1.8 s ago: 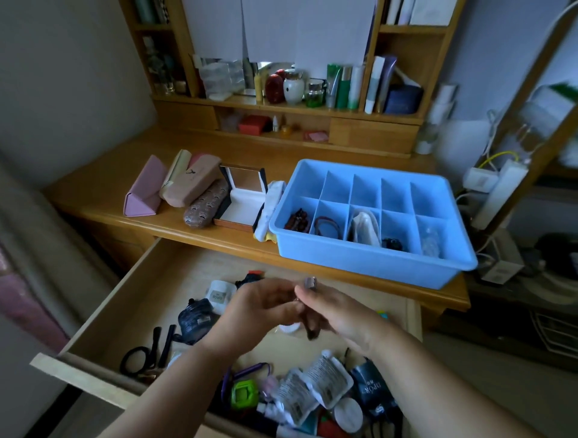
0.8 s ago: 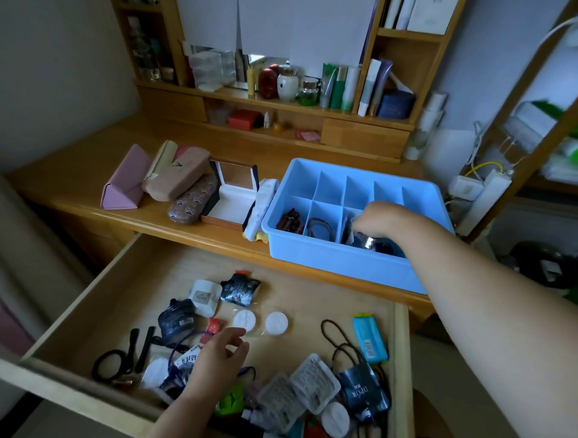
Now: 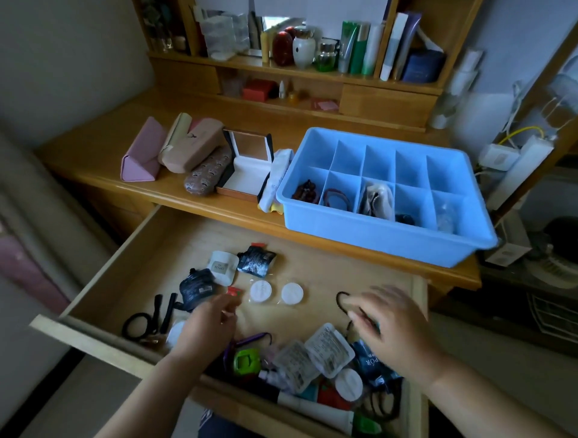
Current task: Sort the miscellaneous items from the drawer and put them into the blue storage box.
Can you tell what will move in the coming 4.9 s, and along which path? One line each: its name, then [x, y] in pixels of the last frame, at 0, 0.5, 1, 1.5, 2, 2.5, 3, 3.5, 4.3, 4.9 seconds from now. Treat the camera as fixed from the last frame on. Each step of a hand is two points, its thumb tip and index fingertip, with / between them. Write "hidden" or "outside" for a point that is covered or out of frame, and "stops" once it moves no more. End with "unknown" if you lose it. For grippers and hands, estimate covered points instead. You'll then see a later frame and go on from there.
bunch of black hair tie and clips: [148, 321] [148, 321] [162, 304] [174, 300] [288, 267] [346, 195] [340, 199] [335, 202] stops
black hair clip: [182, 307] [182, 307] [182, 307] [182, 307] [182, 307] [182, 307] hidden hidden [342, 171] hidden
purple cord: [248, 340] [217, 306] [227, 289] stops
left hand: [233, 313]/[243, 303] [257, 330]/[255, 326] [162, 306]/[151, 299] [168, 310]/[167, 308] [287, 250]/[288, 244] [290, 283]/[293, 255] [217, 310]/[224, 290] [201, 309]/[210, 300] [183, 296]/[189, 290] [227, 366]/[241, 362]
right hand: [351, 311]/[342, 299] [303, 331]/[308, 334] [271, 385]/[264, 354] [268, 356]/[262, 319] [279, 233]/[261, 239] [345, 178]/[346, 180] [306, 190]/[335, 224] [271, 297]/[283, 307] [352, 173]/[340, 162] [288, 324]/[293, 327]

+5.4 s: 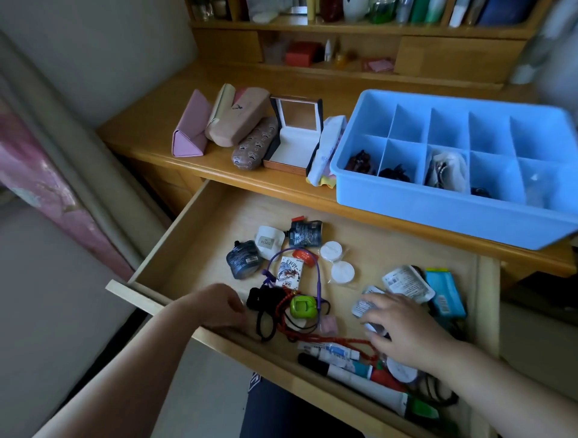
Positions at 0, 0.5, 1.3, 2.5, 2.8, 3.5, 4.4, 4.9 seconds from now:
black and beige hair ties: [266, 326] [266, 326] [328, 276] [398, 174] stops
black scrunchie: [265, 299] [267, 296] [266, 307] [284, 293] [280, 298] [271, 310] [352, 264] [423, 134]
red bead string: [312, 337] [312, 337] [312, 337] [300, 332] [299, 309] [330, 276] [349, 311] [345, 292]
white printed sachet: [370, 307] [388, 301] stops
left hand: [245, 318]/[240, 317] [259, 300]/[256, 293] [321, 283]/[313, 286] [278, 307]/[278, 309] [290, 293]/[291, 291] [295, 270]/[299, 271] [340, 255]/[339, 264] [315, 261]/[326, 248]
right hand: [361, 327]/[351, 318] [348, 325]/[342, 320] [309, 286]/[310, 267] [318, 316]/[315, 311] [315, 320]/[312, 307] [336, 281]/[329, 269] [356, 257]/[344, 250] [425, 136]/[420, 127]

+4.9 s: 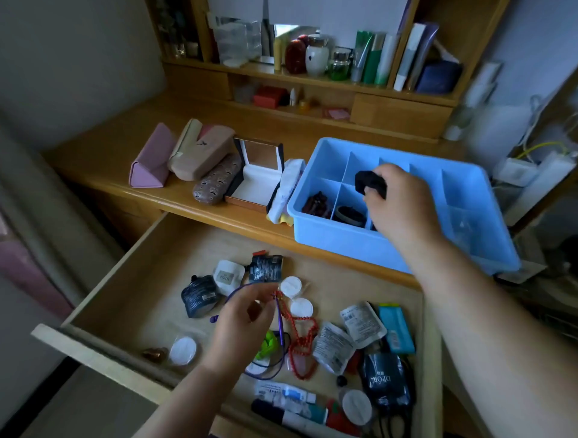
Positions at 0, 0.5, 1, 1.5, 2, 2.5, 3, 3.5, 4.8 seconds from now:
black scrunchie: [369, 183] [344, 211] [349, 213] stops
turquoise packet: [396, 329] [396, 329] [396, 329] [396, 329] [378, 356] [395, 371] stops
white tube: [312, 427] [312, 427] [290, 386] [274, 356] hidden hidden hidden hidden hidden
small tube with teal end: [298, 408] [298, 408] [268, 376] [245, 352] [234, 369] stops
left hand: [271, 300]/[282, 287] [243, 328]/[249, 316] [301, 406]/[315, 375] [246, 364]/[252, 339] [308, 420]/[313, 359] [262, 346]/[265, 343] [301, 378]/[325, 359] [290, 360]/[296, 346] [273, 361]/[272, 354]
right hand: [370, 185]/[367, 177] [335, 203]/[357, 213] [328, 334]/[333, 334] [350, 371]/[338, 338] [372, 345]/[354, 320] [350, 432]/[326, 396] [352, 346]/[356, 351] [330, 336]/[326, 328] [355, 327]/[352, 316]

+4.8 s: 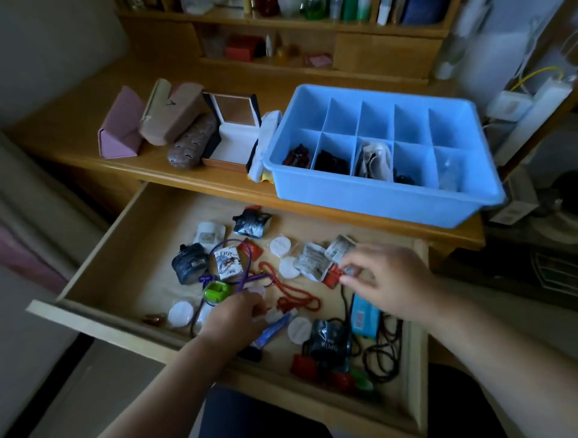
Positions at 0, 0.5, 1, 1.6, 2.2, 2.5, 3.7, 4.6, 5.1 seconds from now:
purple cord: [235, 271] [235, 271] [235, 271] [245, 253] [275, 254] [276, 200] [341, 260] [378, 242] [350, 236]
dark spouted pouch: [329, 341] [343, 319] [350, 321] stops
blue and white ointment tube: hidden [281, 317] [282, 331] stops
left hand: [266, 316]/[265, 309] [276, 303]/[276, 289] [208, 283]/[216, 277] [247, 275]/[246, 286] [276, 296]/[278, 298] [301, 279]/[287, 241] [303, 189]/[320, 212] [368, 279]/[368, 277] [338, 189]/[361, 208]
right hand: [339, 274]/[337, 264] [337, 307]/[337, 291] [286, 348]/[279, 345] [304, 334]/[294, 319] [301, 209]/[299, 231] [308, 127]/[297, 171] [289, 287]/[287, 289] [386, 171]/[376, 196] [339, 248]/[334, 262]

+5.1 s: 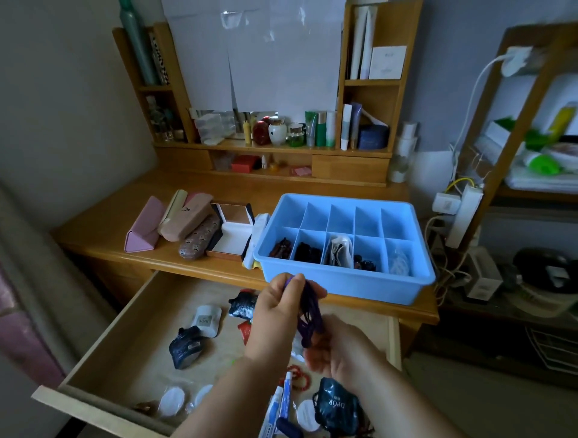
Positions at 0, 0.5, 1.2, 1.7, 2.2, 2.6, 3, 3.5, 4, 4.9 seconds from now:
purple cord: [308, 312] [324, 277] [393, 202] [394, 213] [395, 224] [395, 233] stops
green pencil sharpener: [236, 370] [236, 370] [236, 370] [236, 370] [236, 370] [236, 370] [236, 370] [236, 370] [236, 370] [299, 357]
small clear pink case: [256, 376] [256, 376] [256, 376] [256, 376] [256, 376] [256, 376] [256, 376] [256, 376] [256, 376] [315, 377]
left hand: [302, 277]/[319, 290] [313, 253]/[331, 253] [329, 247]/[324, 256] [327, 245]/[328, 256] [326, 246]/[328, 255] [326, 245]/[327, 255] [289, 304]/[292, 304] [151, 382]/[162, 366] [162, 410]/[162, 400] [167, 397]/[168, 393]
right hand: [313, 324]/[307, 336] [311, 279]/[304, 258] [412, 208]/[403, 191] [388, 226]/[388, 235] [360, 216]/[388, 234] [371, 241]/[411, 253] [312, 296]/[310, 290] [286, 426]/[276, 414] [266, 389]/[258, 382] [292, 343]/[289, 347]

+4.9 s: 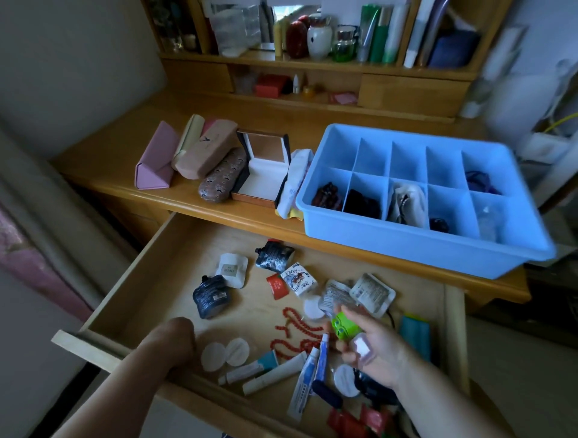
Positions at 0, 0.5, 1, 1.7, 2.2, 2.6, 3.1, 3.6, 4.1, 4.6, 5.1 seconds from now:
green pencil sharpener: [345, 325] [437, 232] [484, 213] [477, 162] stops
small clear pink case: [362, 348] [451, 269] [491, 253] [481, 198] [476, 173] stops
dark blue oblong case: [327, 394] [327, 394] [327, 394] [327, 394] [327, 394] [327, 394] [331, 383] [471, 246] [468, 175] [477, 178] [486, 180]
left hand: [194, 347]/[195, 342] [336, 198]/[335, 190] [372, 180]/[354, 199] [374, 176]/[374, 162] [376, 162]/[374, 156] [328, 298]/[339, 299] [330, 380]/[332, 367] [318, 331]/[326, 317] [305, 323]/[310, 307] [294, 322]/[303, 317] [303, 345]/[300, 324]
right hand: [338, 310]/[331, 312] [444, 208]/[418, 215] [502, 194]/[464, 193] [490, 115]/[486, 129] [519, 105]/[483, 122] [390, 334]/[384, 333] [359, 376]/[350, 363] [444, 243]/[437, 234] [447, 173]/[454, 161] [471, 192]/[467, 194] [398, 369]/[381, 317]

